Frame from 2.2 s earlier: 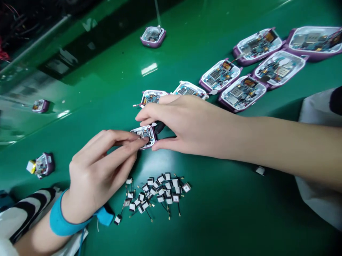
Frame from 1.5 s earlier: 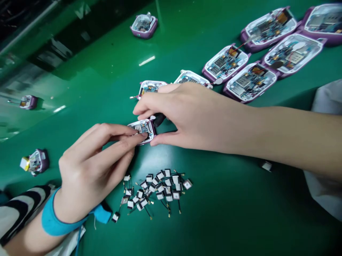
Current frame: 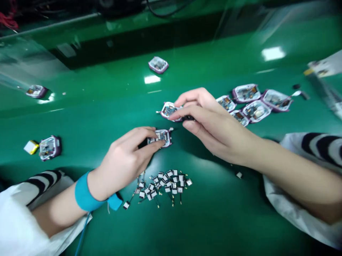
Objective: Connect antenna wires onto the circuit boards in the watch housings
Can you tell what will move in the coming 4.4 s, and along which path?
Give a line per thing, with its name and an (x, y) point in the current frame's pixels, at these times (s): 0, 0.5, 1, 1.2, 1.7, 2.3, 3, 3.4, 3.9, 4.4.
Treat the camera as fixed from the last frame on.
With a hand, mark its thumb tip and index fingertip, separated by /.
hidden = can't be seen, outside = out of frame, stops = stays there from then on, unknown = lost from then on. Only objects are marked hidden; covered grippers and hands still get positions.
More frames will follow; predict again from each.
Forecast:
purple watch housing with circuit board: (161, 139) (154, 138) (153, 138) (151, 139) (153, 142) (151, 155) (145, 146) (145, 144) (142, 143) (148, 143)
black pressing tool: (187, 118) (169, 136) (166, 145) (166, 147) (172, 141) hidden hidden hidden hidden hidden
left hand: (157, 148)/(166, 144) (156, 147)/(162, 144) (153, 146)/(159, 146) (154, 146)/(158, 149) (156, 148)/(160, 146) (158, 158)/(171, 125) (160, 158)/(154, 113) (161, 153)/(151, 113) (161, 156)/(144, 115) (162, 156)/(147, 123)
right hand: (186, 121)/(170, 118) (171, 140)/(158, 138) (169, 145)/(157, 145) (170, 146)/(157, 149) (166, 139)/(164, 143) (164, 151)/(164, 147) (160, 137)/(163, 141) (162, 134)/(150, 130) (152, 131)/(148, 133) (155, 132)/(155, 136)

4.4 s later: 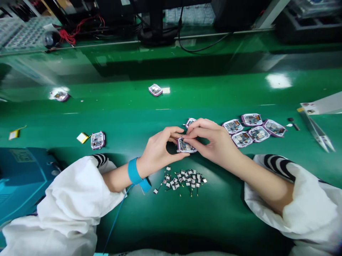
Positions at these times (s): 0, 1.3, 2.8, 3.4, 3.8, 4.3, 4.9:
purple watch housing with circuit board: (187, 145) (178, 135) (113, 98) stops
purple watch housing with circuit board: (191, 123) hidden (190, 139) (192, 134) (192, 134) (194, 135) (195, 135)
small square antenna with wire: hidden hidden (171, 138) (183, 140) (190, 138) hidden hidden
left hand: (190, 156)/(184, 132) (182, 148)/(172, 119) (173, 139)/(173, 139) (182, 145)/(183, 139) (187, 142)/(191, 142) (194, 137)/(195, 138) (194, 142)/(195, 141)
right hand: (187, 139)/(186, 142) (182, 132)/(177, 132) (190, 140)/(182, 124) (191, 144)/(188, 142) (198, 135)/(194, 140) (192, 143)/(188, 125) (191, 143)/(191, 130)

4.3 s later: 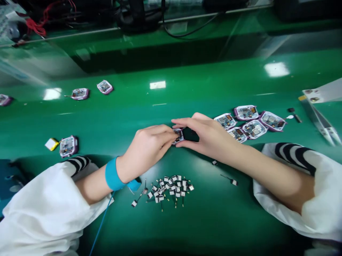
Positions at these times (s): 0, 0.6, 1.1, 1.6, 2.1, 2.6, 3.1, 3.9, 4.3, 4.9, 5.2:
black pressing tool: hidden hidden hidden hidden (208, 119) (196, 134) (191, 140) (190, 141) (188, 142) (215, 125) (213, 130)
left hand: (176, 139)/(179, 139) (177, 144)/(179, 142) (174, 144)/(179, 141) (174, 144)/(179, 141) (176, 145)/(180, 140) (176, 145)/(178, 141) (174, 144)/(175, 144) (173, 143)/(175, 144) (173, 142)/(173, 146) (175, 142)/(177, 138) (176, 143)/(179, 140)
right hand: (177, 144)/(172, 123) (176, 144)/(176, 129) (176, 143)/(177, 131) (177, 143)/(178, 130) (206, 123)/(195, 124) (194, 139)/(201, 135) (189, 139)/(194, 144) (192, 138)/(196, 146) (190, 141)/(192, 149) (210, 127)/(227, 132) (205, 134)/(226, 137)

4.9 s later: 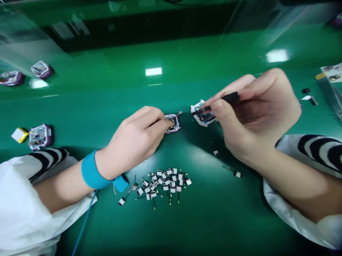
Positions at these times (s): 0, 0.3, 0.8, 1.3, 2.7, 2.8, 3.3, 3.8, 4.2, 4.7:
purple watch housing with circuit board: (170, 124) (172, 124) (172, 125) (173, 127) (173, 126) (173, 126) (173, 126) (174, 126) stops
black pressing tool: (222, 102) (218, 109) (188, 114) (190, 113) (190, 112) (191, 113) (190, 113) (192, 114) (196, 118) (195, 117)
left hand: (169, 129)/(172, 125) (170, 131)/(173, 127) (169, 132)/(175, 129) (171, 135)/(174, 131) stops
right hand: (214, 105)/(238, 110) (207, 115)/(235, 118) (178, 134)/(170, 110) (178, 133)/(171, 108) (179, 133)/(173, 110) (179, 134)/(174, 111) (178, 132)/(177, 111) (179, 133)/(178, 113) (175, 142)/(179, 114) (174, 137)/(179, 114)

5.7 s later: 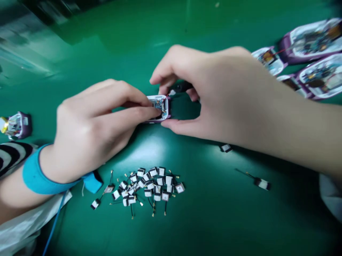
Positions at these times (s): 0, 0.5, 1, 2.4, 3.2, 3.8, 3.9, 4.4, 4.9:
purple watch housing with circuit board: (158, 109) (152, 108) (150, 108) (150, 111) (147, 98) (105, 107) hidden hidden hidden
black pressing tool: (183, 87) (172, 91) (182, 90) (161, 117) hidden hidden hidden hidden hidden
small square antenna with wire: hidden hidden hidden (155, 109) (148, 95) (132, 110) (129, 108) hidden hidden
left hand: (146, 118)/(158, 114) (146, 120)/(157, 114) (146, 119)/(155, 114) (143, 116)/(149, 122) (146, 116)/(155, 112) unknown
right hand: (165, 119)/(155, 86) (166, 118)/(151, 92) (162, 122)/(149, 84) (165, 109)/(169, 124) (174, 66)/(171, 59) (149, 112)/(145, 100) (149, 111)/(146, 105) unknown

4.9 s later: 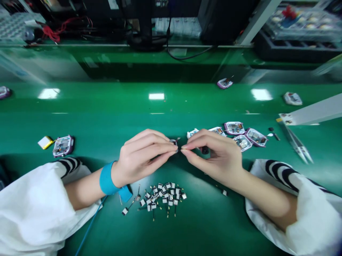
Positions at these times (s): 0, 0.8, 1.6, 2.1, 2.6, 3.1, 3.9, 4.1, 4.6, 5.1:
purple watch housing with circuit board: (172, 144) (175, 145) (168, 148) (159, 154) (159, 154) (159, 154) (166, 147) (169, 145) (189, 138) hidden
purple watch housing with circuit board: (216, 132) (216, 132) (216, 132) (216, 132) (216, 132) (216, 132) (216, 132) (216, 132) (224, 125) (185, 120)
black pressing tool: (205, 150) hidden (215, 141) (234, 174) hidden hidden hidden hidden hidden hidden
small square antenna with wire: (177, 149) hidden hidden (188, 175) hidden hidden hidden hidden hidden hidden
left hand: (173, 154)/(180, 151) (173, 150)/(180, 151) (169, 156)/(175, 136) (178, 187)/(192, 186) unknown
right hand: (185, 152)/(185, 150) (179, 150)/(179, 154) (195, 136)/(194, 139) (193, 175)/(194, 181) unknown

